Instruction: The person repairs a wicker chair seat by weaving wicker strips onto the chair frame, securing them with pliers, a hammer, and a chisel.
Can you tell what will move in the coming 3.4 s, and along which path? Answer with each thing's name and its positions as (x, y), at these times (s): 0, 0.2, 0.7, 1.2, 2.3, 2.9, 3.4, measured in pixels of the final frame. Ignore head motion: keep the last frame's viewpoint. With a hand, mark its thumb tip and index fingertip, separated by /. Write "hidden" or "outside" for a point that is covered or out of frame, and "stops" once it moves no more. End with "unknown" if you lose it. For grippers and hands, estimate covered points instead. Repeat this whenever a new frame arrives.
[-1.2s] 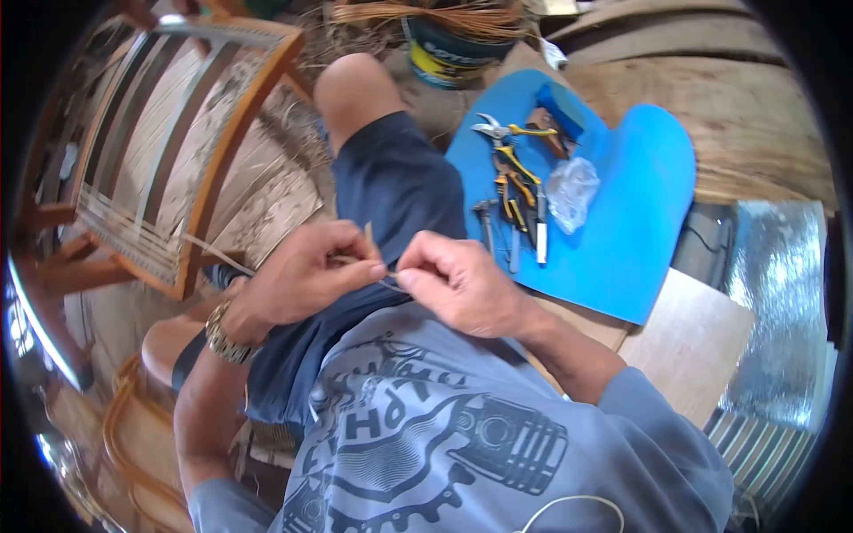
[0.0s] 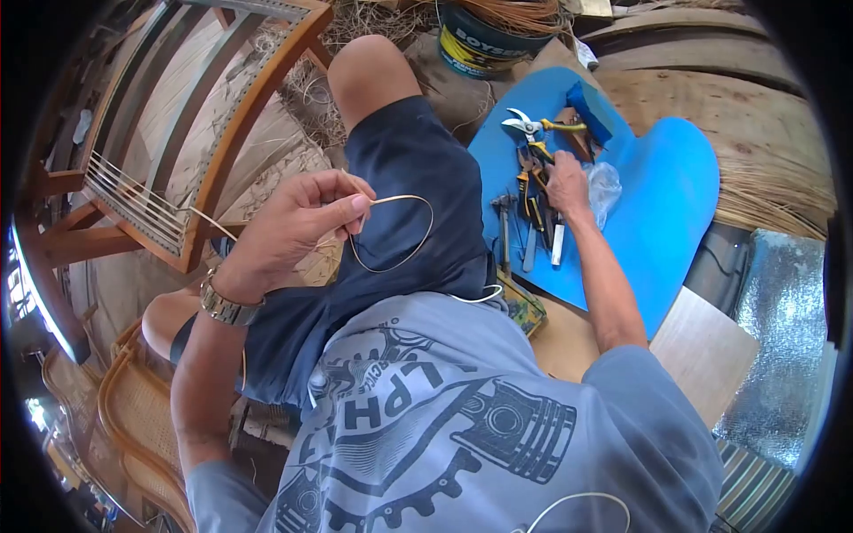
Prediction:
thin pale wicker strip: (380, 201) (377, 204) (355, 205) (374, 198) (374, 208) (390, 213) (379, 206)
pliers with orange and black handles: (528, 193) (528, 193) (539, 173) (438, 246) (419, 240) (438, 248) (512, 191)
left hand: (369, 198)/(375, 202) (365, 203)/(372, 200) (346, 207)/(351, 193) (362, 202)/(364, 183) (366, 214)/(374, 194) (371, 218)/(376, 202) (374, 211)/(379, 212)
right hand: (547, 171)/(552, 162) (537, 171)/(553, 160) (543, 186)/(541, 159) (449, 277)/(433, 232) (430, 261)/(422, 221) (443, 283)/(438, 270) (511, 207)/(528, 184)

